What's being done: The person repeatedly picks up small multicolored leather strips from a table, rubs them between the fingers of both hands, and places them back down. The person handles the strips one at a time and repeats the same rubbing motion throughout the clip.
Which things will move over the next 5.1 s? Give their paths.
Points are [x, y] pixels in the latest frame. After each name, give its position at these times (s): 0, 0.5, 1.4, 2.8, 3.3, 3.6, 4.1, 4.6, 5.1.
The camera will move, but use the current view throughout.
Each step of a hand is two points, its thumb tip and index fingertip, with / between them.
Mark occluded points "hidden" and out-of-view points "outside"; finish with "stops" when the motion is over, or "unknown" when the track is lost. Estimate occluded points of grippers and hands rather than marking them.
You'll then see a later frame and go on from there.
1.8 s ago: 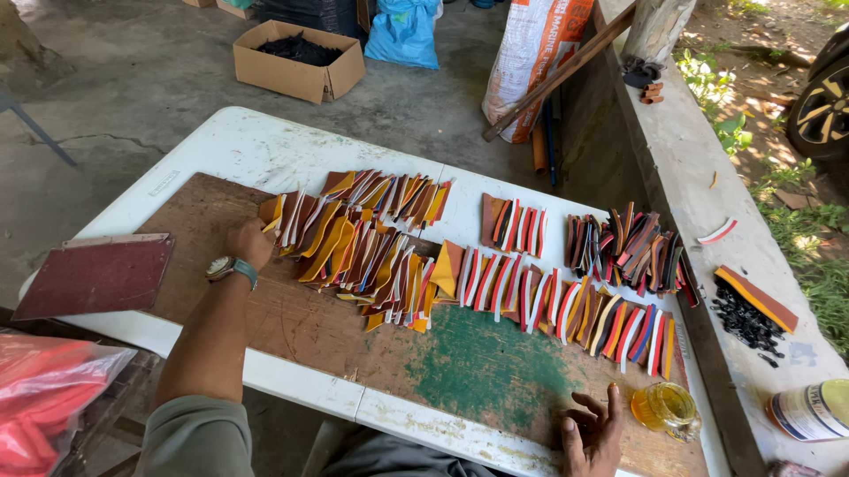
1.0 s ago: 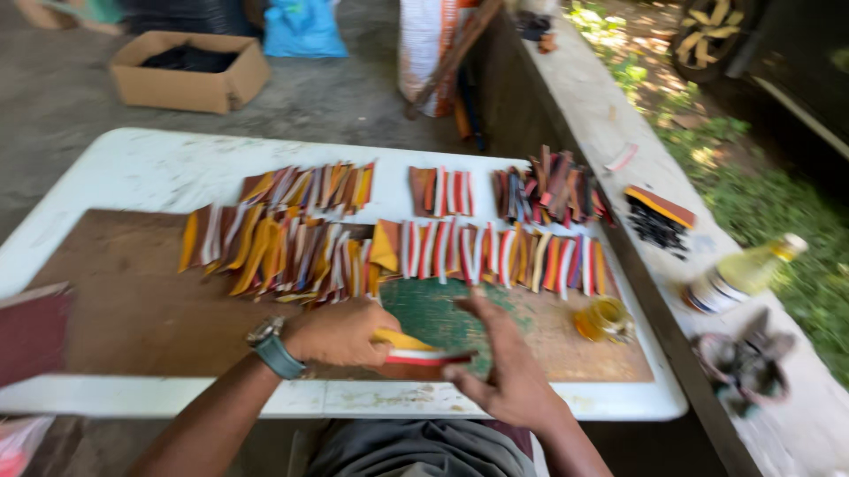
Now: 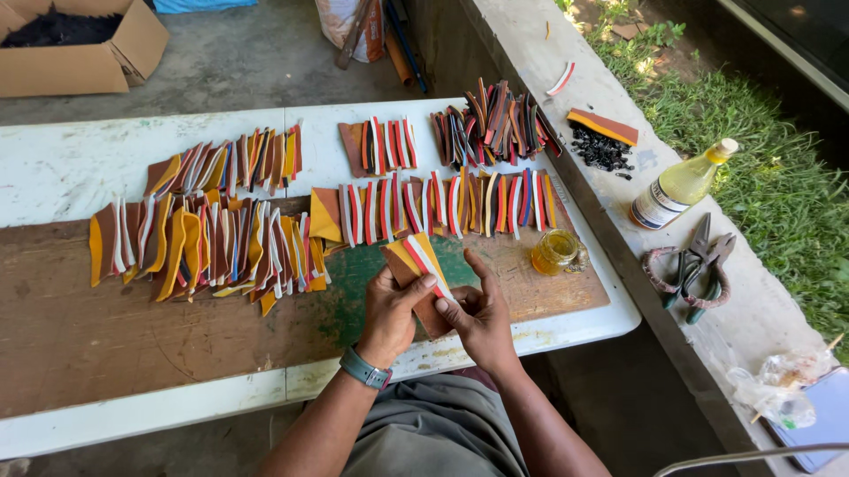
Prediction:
brown, yellow, red and white leather strip stack: [422, 280] [420, 275] [429, 320] [437, 325] [434, 328] [433, 330] [429, 323] [430, 321] [435, 290]
left hand: [431, 275]/[425, 257] [426, 274]/[422, 260] [413, 321]/[419, 317] [437, 303]/[448, 285] [436, 303]/[449, 286] [438, 307]/[450, 291] [430, 301]/[442, 285] [428, 293]/[439, 281] [431, 291]/[433, 271]
right hand: [439, 306]/[469, 257] [454, 309]/[486, 271] [541, 290]/[546, 253] [506, 364]/[482, 301] [470, 356]/[467, 296] [467, 333]/[472, 269] [461, 366]/[461, 310] [450, 369]/[449, 301] [449, 330]/[485, 269]

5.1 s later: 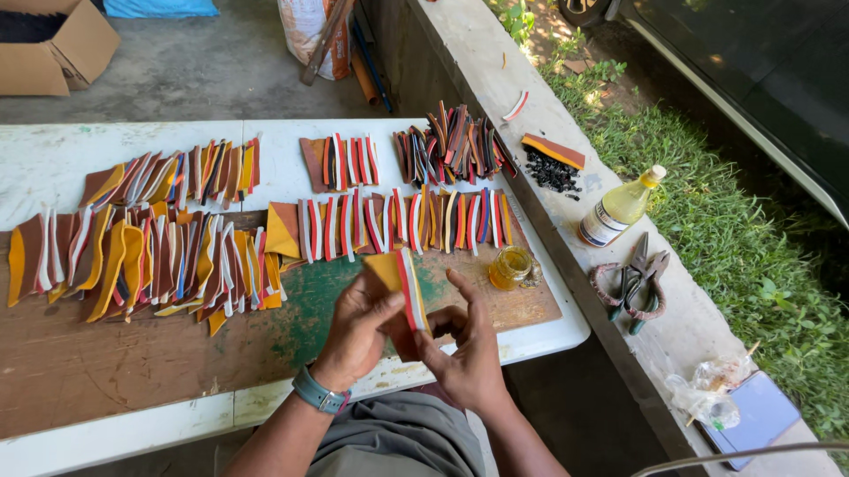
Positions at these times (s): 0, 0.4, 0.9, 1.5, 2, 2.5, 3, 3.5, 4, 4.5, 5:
brown, yellow, red and white leather strip stack: [401, 299] [399, 304] [399, 309] [400, 312] [398, 311] [383, 286] [387, 288] [399, 295] [403, 280] [399, 281] [397, 267]
left hand: [396, 301]/[398, 281] [395, 305]/[403, 291] [396, 308]/[410, 292] [399, 307]/[411, 292] [397, 310]/[406, 295] [391, 294]/[387, 272] [399, 304]/[391, 276] [402, 313]/[406, 284] [405, 302]/[410, 272] [405, 301]/[406, 265] [415, 294]/[412, 268]
right hand: [415, 340]/[451, 277] [516, 285]/[522, 258] [510, 279]/[518, 263] [440, 375]/[425, 320] [425, 377]/[417, 323] [410, 346]/[443, 298] [453, 328]/[488, 267] [509, 300]/[511, 263] [524, 309]/[528, 274] [448, 368]/[447, 309] [446, 319]/[468, 268]

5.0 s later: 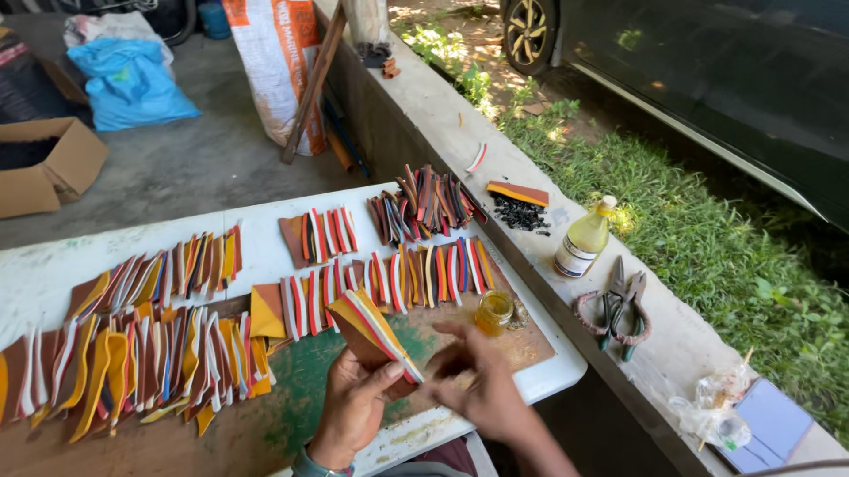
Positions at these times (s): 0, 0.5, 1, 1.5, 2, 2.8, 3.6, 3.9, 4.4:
brown, yellow, red and white leather strip stack: [375, 341] [388, 343] [385, 349] [374, 350] [370, 343] [348, 344] [379, 343] [393, 351] [391, 356]
left hand: [396, 365]/[390, 339] [391, 377]/[396, 349] [392, 379]/[395, 352] [379, 377]/[383, 351] [383, 373]/[384, 340] [357, 373]/[357, 351] [384, 374]/[386, 349] [398, 382]/[400, 354] [398, 386]/[399, 358]
right hand: [431, 385]/[443, 330] [505, 332]/[504, 315] [434, 446]/[414, 389] [408, 430]/[403, 387] [407, 410]/[412, 391] [491, 349]/[493, 308] [501, 387]/[497, 353] [446, 444]/[426, 386] [427, 441]/[413, 380]

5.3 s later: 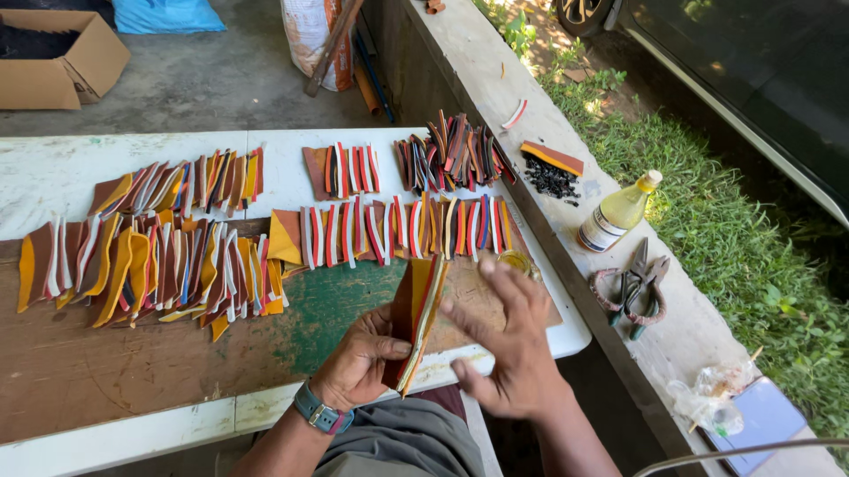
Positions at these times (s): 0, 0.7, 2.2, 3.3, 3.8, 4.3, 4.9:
brown, yellow, red and white leather strip stack: [417, 322] [406, 305] [406, 341] [285, 216] [311, 168] [322, 175] [304, 179]
left hand: [405, 348]/[424, 310] [398, 333]/[409, 298] [395, 361]/[414, 321] [301, 238]/[269, 192] [318, 183]/[299, 151] [322, 190]/[300, 164] [350, 275]/[356, 256]
right hand: [447, 365]/[437, 309] [434, 455]/[409, 394] [428, 411]/[410, 356] [458, 309]/[478, 267] [456, 318]/[480, 278] [449, 305]/[467, 275] [449, 314]/[468, 279]

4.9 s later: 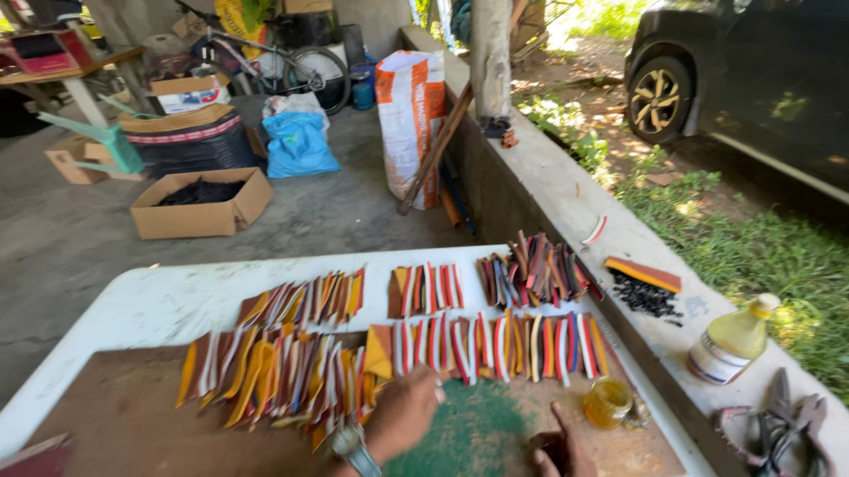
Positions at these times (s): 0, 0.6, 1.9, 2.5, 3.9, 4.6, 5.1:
yellow, brown, red and white leather strip stack: [196, 370] [196, 370] [196, 370] [207, 355] [475, 460] [475, 442] [483, 469]
left hand: [436, 394]/[442, 374] outside [183, 385]/[177, 383] [214, 374]/[202, 374] [471, 446]/[463, 419] [482, 434]/[477, 426] [466, 451]/[474, 448]
right hand: [540, 441]/[560, 400] [544, 435]/[561, 391] [542, 441]/[556, 398] [547, 447]/[564, 399] [464, 468]/[516, 397] [487, 471]/[540, 406] [611, 428]/[621, 388]

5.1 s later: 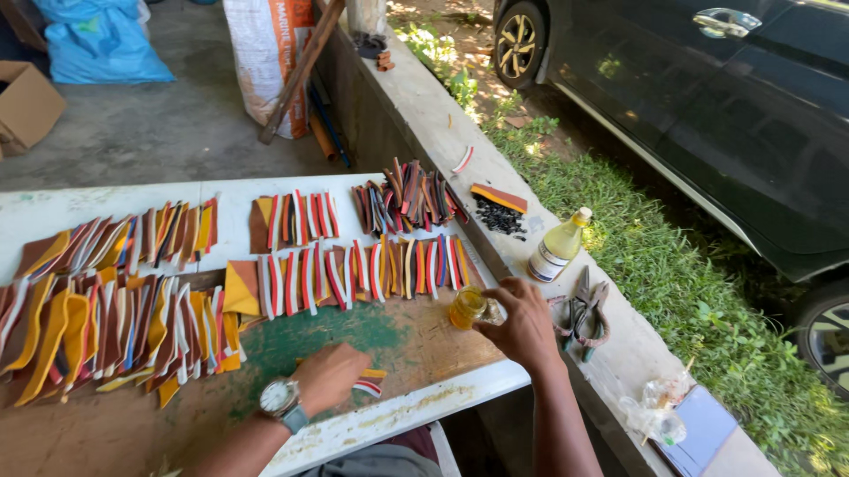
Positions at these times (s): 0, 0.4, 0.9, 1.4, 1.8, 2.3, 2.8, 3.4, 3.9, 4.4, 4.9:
yellow, brown, red and white leather strip stack: [367, 382] [369, 377] [365, 382] [364, 384] [353, 397] [354, 407] [345, 406] [345, 395] [360, 400] [362, 392] [366, 396]
left hand: [350, 369]/[358, 365] [349, 370]/[355, 369] [358, 383]/[357, 381] [360, 384]/[357, 384] [362, 357]/[369, 346] [364, 370]/[373, 355] [358, 368]/[367, 355] [348, 360]/[355, 350] [360, 362]/[369, 351] [366, 354]/[375, 349] [370, 355]/[380, 345]
right hand: [477, 325]/[485, 291] [462, 337]/[465, 304] [465, 334]/[464, 304] [479, 338]/[479, 310] [431, 408]/[420, 352] [392, 403]/[387, 343] [387, 401]/[385, 346] [458, 345]/[465, 305] [475, 338]/[469, 308] [468, 380]/[459, 336] [411, 420]/[389, 364]

